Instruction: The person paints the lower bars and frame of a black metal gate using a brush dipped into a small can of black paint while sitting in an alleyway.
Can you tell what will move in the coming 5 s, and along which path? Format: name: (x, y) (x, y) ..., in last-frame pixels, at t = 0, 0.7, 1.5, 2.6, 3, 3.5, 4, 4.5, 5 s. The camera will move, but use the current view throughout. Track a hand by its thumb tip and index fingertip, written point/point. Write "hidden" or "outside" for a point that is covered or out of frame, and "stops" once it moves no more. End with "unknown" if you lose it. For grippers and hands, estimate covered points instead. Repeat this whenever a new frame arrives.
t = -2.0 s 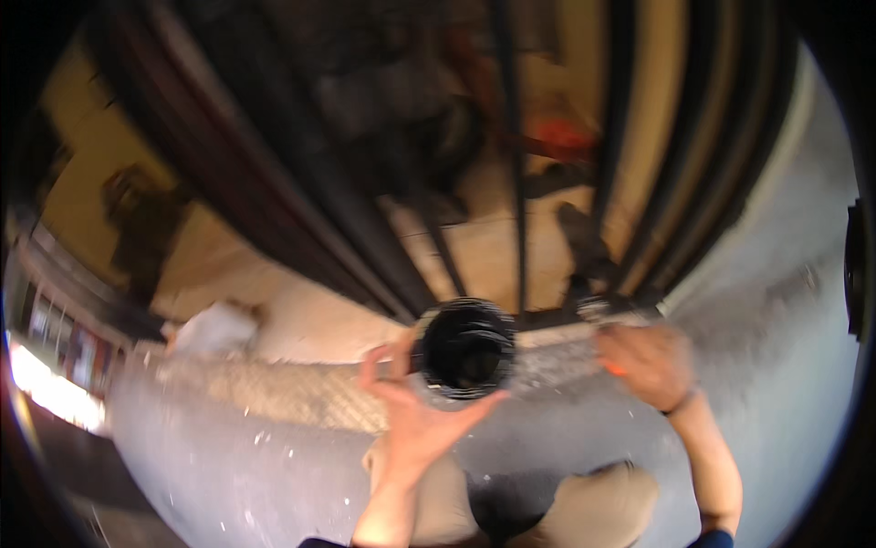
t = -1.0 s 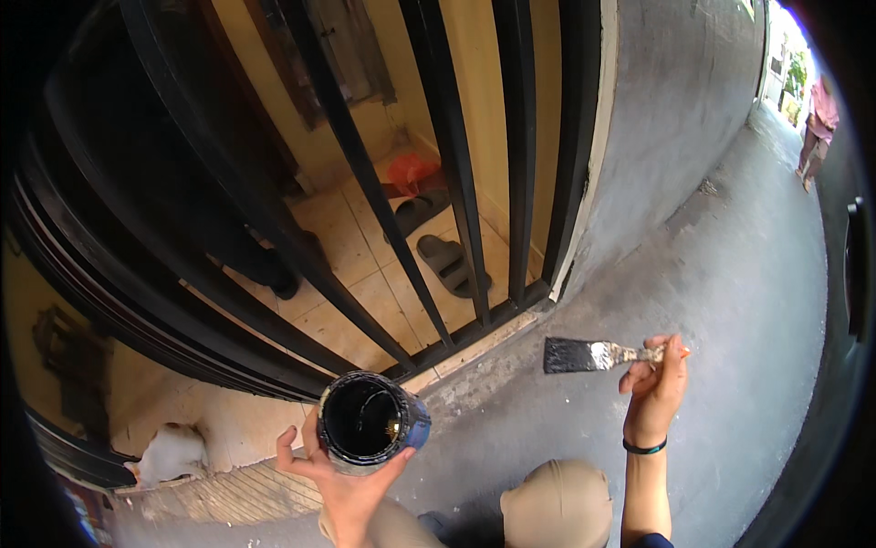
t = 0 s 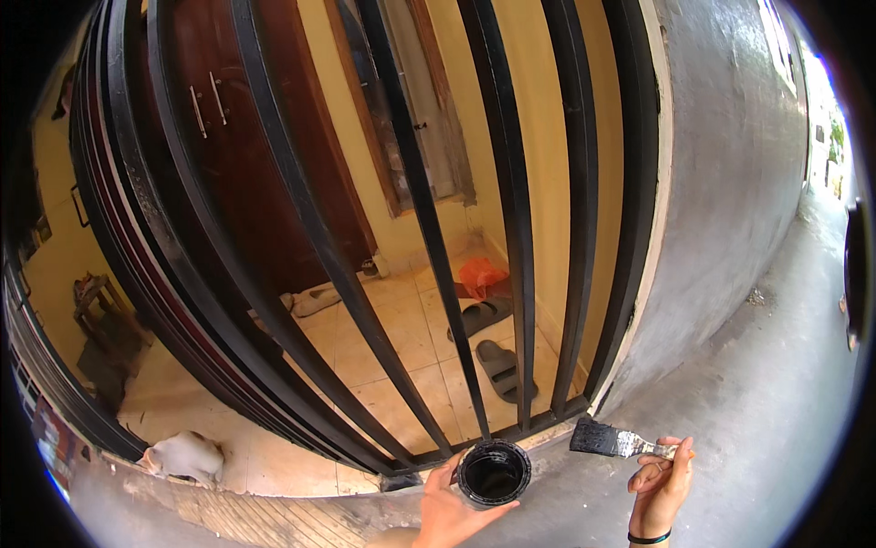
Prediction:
small can of black paint: (493, 474) (469, 513) (580, 503) (614, 505) (559, 519) (548, 500) (546, 507) (519, 512) (532, 513)
paintbrush with orange-tipped handle: (631, 444) (647, 441) (710, 388) (745, 492) (637, 526) (643, 499) (567, 504) (541, 499) (561, 501)
left hand: (512, 502)/(467, 455) (490, 542)/(447, 499) (610, 522)/(563, 480) (622, 539)/(569, 490) outside/(508, 512) (583, 526)/(486, 503) (595, 521)/(477, 534) (575, 524)/(453, 536) (577, 528)/(468, 537)
right hand: (697, 436)/(666, 439) (721, 428)/(693, 420) (762, 368)/(736, 374) unknown

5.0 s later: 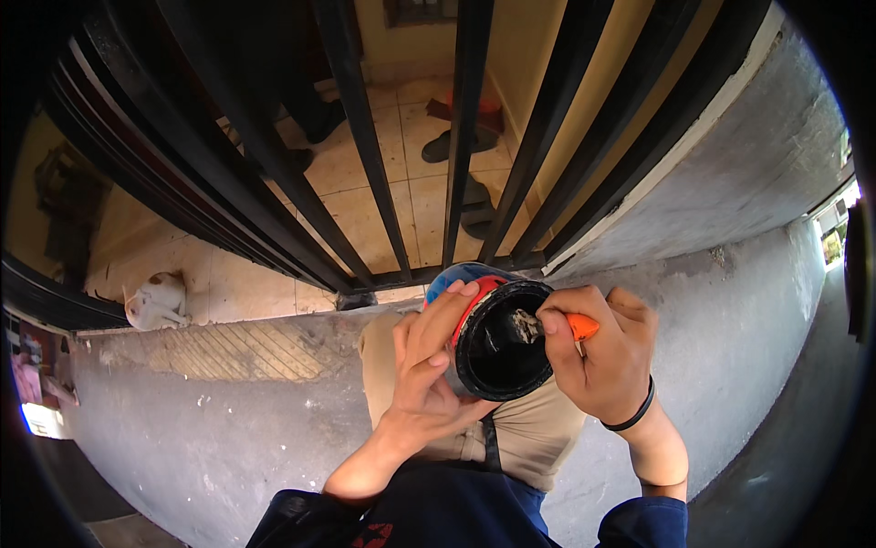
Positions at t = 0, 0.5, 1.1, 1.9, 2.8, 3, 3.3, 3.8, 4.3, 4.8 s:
small can of black paint: (498, 334) (493, 344) (525, 337) (541, 301) (468, 296) (453, 295) (419, 298) (446, 346) (448, 365) (445, 365)
paintbrush with orange-tipped handle: (532, 327) (553, 370) (587, 374) (605, 325) (548, 323) (534, 312) (554, 193) outside (400, 146) (399, 156)
left hand: (521, 366)/(454, 346) (508, 379)/(448, 341) (529, 368)/(488, 324) (553, 345)/(506, 271) (495, 337)/(424, 269) (484, 334)/(401, 281) (466, 330)/(355, 295) (462, 375)/(423, 327) (457, 393)/(431, 350) (454, 394)/(426, 352)
right hand: (536, 316)/(553, 313) (558, 388)/(564, 370) (636, 401)/(617, 384) (667, 342)/(638, 332) (610, 350)/(589, 334) (611, 316)/(579, 310) (662, 224)/(615, 197) unknown

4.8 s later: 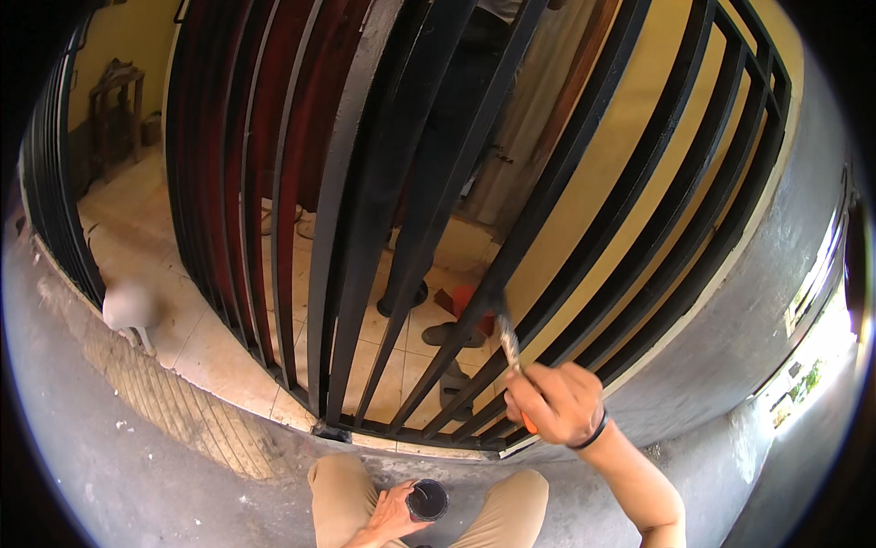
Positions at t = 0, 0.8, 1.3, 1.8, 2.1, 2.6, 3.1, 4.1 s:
small can of black paint: (427, 500) (422, 500) (426, 496) (421, 502) (429, 504) (425, 506) (425, 504) (406, 512)
paintbrush with orange-tipped handle: (511, 351) (579, 236) (570, 246) (603, 164) (474, 396) (450, 414) (514, 350) (528, 337)
left hand: (430, 525)/(413, 486) (428, 521)/(415, 488) (430, 519)/(419, 484) (424, 523)/(410, 485) (432, 528)/(414, 490) (430, 528)/(414, 491) (429, 527)/(414, 489) (412, 530)/(397, 495)
right hand: (516, 380)/(515, 374) (601, 240)/(608, 235) (557, 287)/(576, 274) (594, 214)/(607, 193) (478, 427)/(478, 414) (444, 446)/(446, 432) (503, 402)/(508, 387) (554, 331)/(534, 329)

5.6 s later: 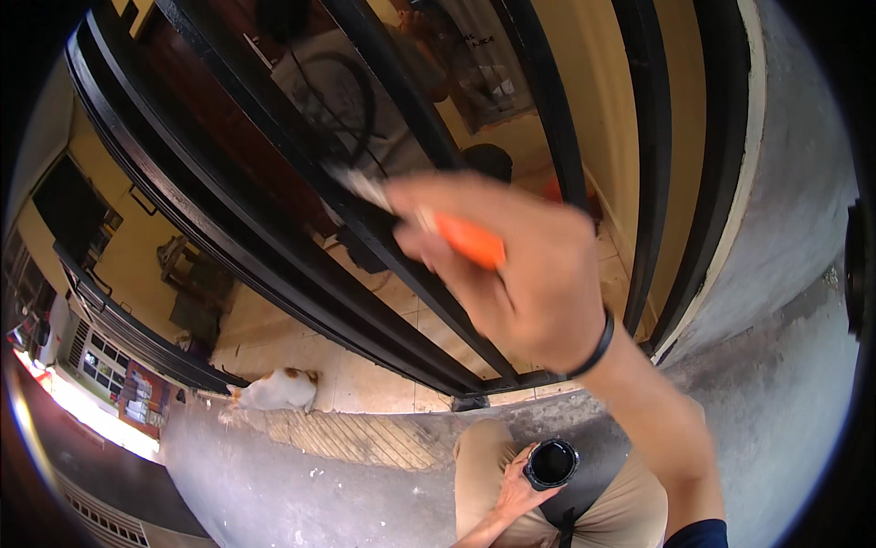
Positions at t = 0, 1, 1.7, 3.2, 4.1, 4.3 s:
small can of black paint: (550, 464) (550, 466) (549, 467) (546, 468) (540, 474) (537, 477)
paintbrush with orange-tipped handle: (386, 199) (429, 182) (503, 166) (530, 365) (527, 344) (535, 360)
left hand: (562, 483)/(538, 448) (563, 482)/(542, 451) (564, 486)/(543, 450) (561, 489)/(526, 458) (558, 492)/(527, 458) (556, 494)/(519, 465)
right hand: (414, 245)/(414, 196) (445, 181)/(434, 176) (554, 160)/(501, 156) (534, 380)/(535, 362) (558, 339)/(539, 338) (550, 358)/(545, 355)

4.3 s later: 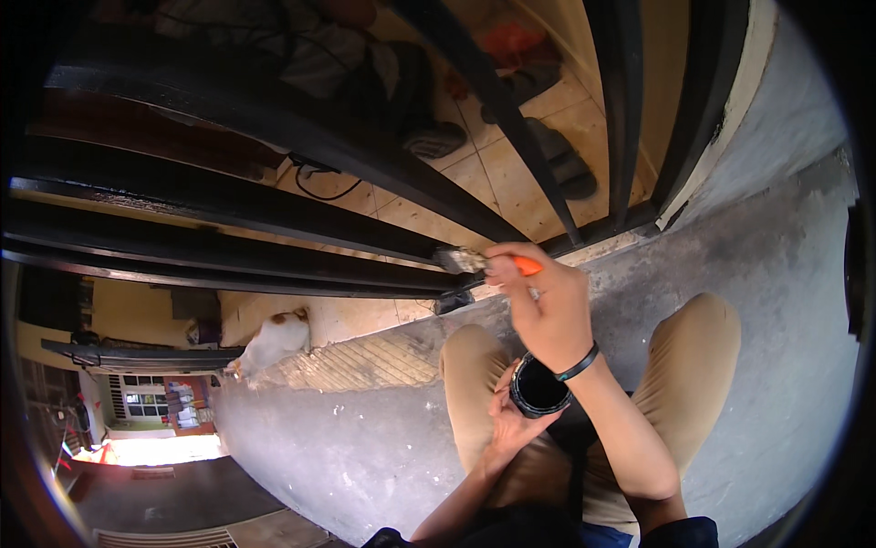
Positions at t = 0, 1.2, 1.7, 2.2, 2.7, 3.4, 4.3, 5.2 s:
small can of black paint: (538, 389) (544, 390) (544, 392) (557, 379) (547, 375) (552, 369) (538, 370) (439, 385)
paintbrush with orange-tipped handle: (482, 262) (492, 259) (291, 388) (340, 239) (183, 221) (74, 138) (385, 288) (521, 274)
left hand: (565, 406)/(512, 379) (568, 413)/(512, 381) (563, 431)/(525, 392) (559, 436)/(528, 399) (568, 399)/(532, 362) (573, 389)/(527, 353) (563, 381)/(502, 351) (463, 405)/(380, 407)
right hand: (501, 257)/(497, 251) (502, 270)/(493, 256) (301, 468)/(292, 410) (367, 317)/(358, 257) (208, 253)/(192, 190) (85, 115)/(112, 93) (418, 317)/(405, 285) (531, 273)/(523, 271)

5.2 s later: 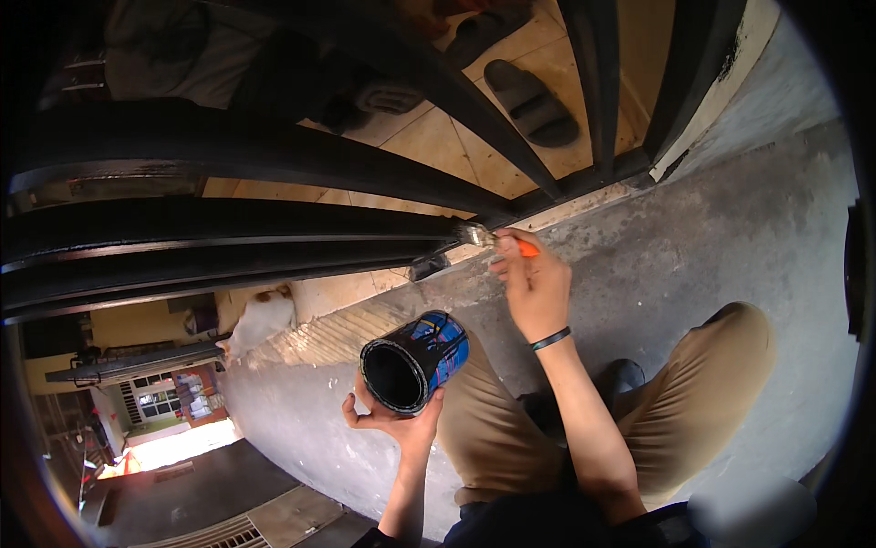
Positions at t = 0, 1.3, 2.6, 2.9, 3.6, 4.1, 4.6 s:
small can of black paint: (411, 364) (492, 363) (471, 373) (440, 354) (382, 381) (373, 381) (387, 373)
paintbrush with orange-tipped handle: (490, 238) (496, 397) (490, 409) (462, 417) (404, 405) (398, 401) (444, 315)
left hand: (439, 385)/(349, 393) (542, 382)/(417, 381) (532, 386)/(398, 410) (507, 378)/(362, 375) (439, 395)/(327, 399) (432, 400)/(318, 394) (434, 389)/(340, 383)
right hand: (501, 237)/(494, 233) (532, 418)/(551, 380) (502, 411)/(505, 409) (481, 444)/(490, 417) (430, 420)/(414, 410) (429, 410)/(425, 392) (488, 281)/(472, 294)

